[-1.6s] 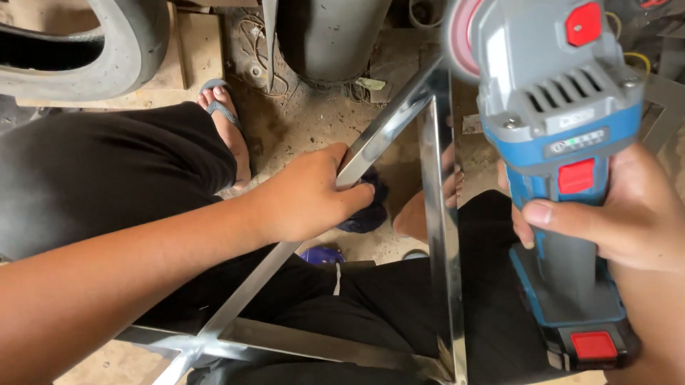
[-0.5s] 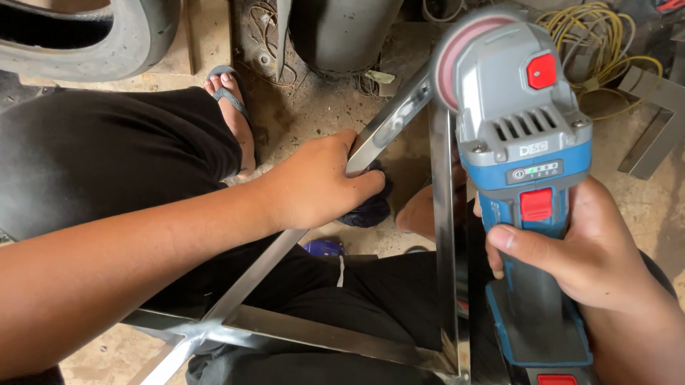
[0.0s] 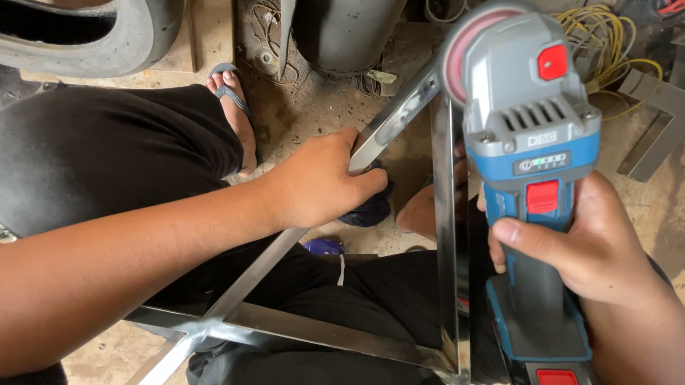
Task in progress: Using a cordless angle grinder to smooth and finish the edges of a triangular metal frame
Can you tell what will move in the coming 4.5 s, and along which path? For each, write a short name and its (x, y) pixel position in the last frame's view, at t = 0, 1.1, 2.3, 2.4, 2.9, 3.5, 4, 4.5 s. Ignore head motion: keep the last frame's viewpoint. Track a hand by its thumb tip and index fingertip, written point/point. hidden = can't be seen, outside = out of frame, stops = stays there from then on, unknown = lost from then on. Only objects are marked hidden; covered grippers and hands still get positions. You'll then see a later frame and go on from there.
blue and grey cordless angle grinder: (537, 182) (528, 189) (524, 198) (524, 202) (527, 190) (529, 196) (526, 199) (524, 200)
right hand: (495, 225)/(492, 183) (485, 233)/(483, 200) (488, 241)/(481, 217) (487, 245)/(479, 220) (491, 236)/(483, 207) (493, 240)/(483, 210) (489, 243)/(482, 218) (488, 244)/(482, 220)

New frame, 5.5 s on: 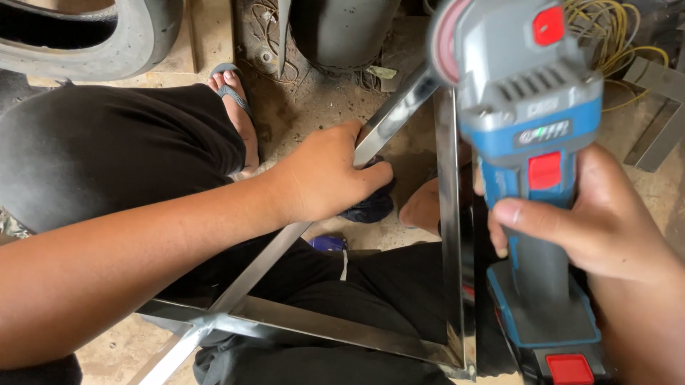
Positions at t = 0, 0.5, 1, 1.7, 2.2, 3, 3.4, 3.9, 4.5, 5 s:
blue and grey cordless angle grinder: (539, 155) (546, 151) (546, 151) (552, 144) (541, 158) (518, 186) (496, 216) (491, 224) (551, 204) (629, 184)
left hand: (386, 166)/(367, 161) (385, 168)/(365, 165) (383, 166)/(366, 166) (382, 164)/(364, 165) (387, 166)/(365, 163) (380, 167)/(358, 165) (383, 168)/(362, 161) (383, 169)/(361, 164) (370, 172)/(330, 167) (339, 219)/(318, 194)
right hand: (495, 212)/(488, 176) (499, 206)/(492, 168) (500, 203)/(490, 178) (504, 195)/(498, 169) (499, 213)/(488, 178) (481, 233)/(481, 208) (472, 260)/(468, 218) (471, 266)/(469, 224) (507, 252)/(495, 217) (571, 238)/(540, 195)

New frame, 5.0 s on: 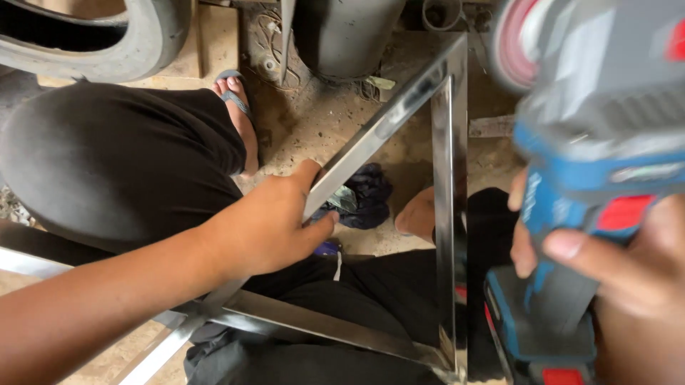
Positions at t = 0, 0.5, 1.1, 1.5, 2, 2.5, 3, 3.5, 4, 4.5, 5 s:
blue and grey cordless angle grinder: (605, 187) (519, 200) (498, 186) (469, 211) (466, 211) (465, 209) (463, 204) (465, 203) (463, 204) (468, 196) (466, 198)
right hand: (550, 237)/(524, 198) (473, 246)/(478, 226) (462, 236)/(462, 208) (444, 258)/(445, 220) (444, 256)/(446, 220) (441, 256)/(446, 232) (439, 251)/(447, 234) (441, 249)/(448, 234) (440, 252)/(451, 240) (441, 244)/(445, 225) (442, 247)/(449, 229)

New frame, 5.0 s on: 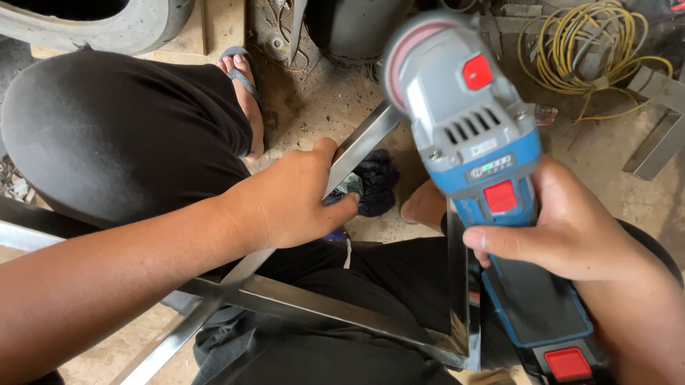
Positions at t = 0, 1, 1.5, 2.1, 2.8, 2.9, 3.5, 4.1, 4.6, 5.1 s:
blue and grey cordless angle grinder: (493, 184) (519, 160) (523, 155) (522, 159) (505, 185) (504, 189) (512, 195) (510, 191) (506, 195) (507, 189)
right hand: (467, 235)/(472, 216) (481, 214)/(479, 179) (485, 210)/(484, 173) (486, 215)/(484, 175) (476, 234)/(479, 222) (478, 240)/(483, 238) (481, 242)/(485, 236) (480, 237)/(487, 233) (477, 245)/(470, 219) (477, 239)/(479, 221)

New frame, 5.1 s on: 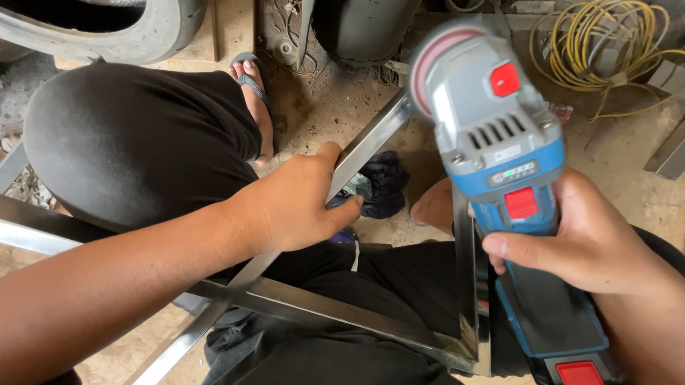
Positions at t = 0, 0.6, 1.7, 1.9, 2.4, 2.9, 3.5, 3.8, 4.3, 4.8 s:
blue and grey cordless angle grinder: (514, 189) (501, 201) (498, 207) (484, 220) (474, 226) (476, 226) (480, 220) (512, 193) (496, 214) (486, 216)
right hand: (483, 240)/(485, 222) (476, 251)/(476, 224) (474, 256)/(470, 217) (469, 266)/(447, 199) (464, 270)/(447, 207) (463, 272)/(451, 219) (466, 268)/(453, 217) (484, 248)/(480, 226) (476, 261)/(463, 218) (468, 265)/(459, 215)

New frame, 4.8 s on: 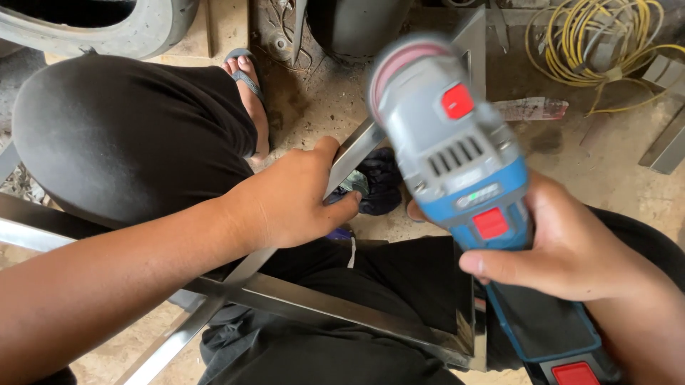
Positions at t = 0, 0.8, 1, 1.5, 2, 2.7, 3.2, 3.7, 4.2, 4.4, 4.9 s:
blue and grey cordless angle grinder: (482, 210) (488, 191) (476, 206) (488, 194) (509, 174) (491, 203) (558, 146) (498, 203) (499, 210) (516, 191) (503, 204)
right hand: (464, 259)/(455, 209) (465, 243)/(466, 224) (459, 256)/(447, 210) (464, 247)/(462, 221) (479, 227)/(472, 194) (471, 251)/(466, 225) (514, 201)/(502, 175) (476, 250)/(478, 230) (477, 254)/(464, 201) (482, 241)/(483, 226) (478, 256)/(467, 218)

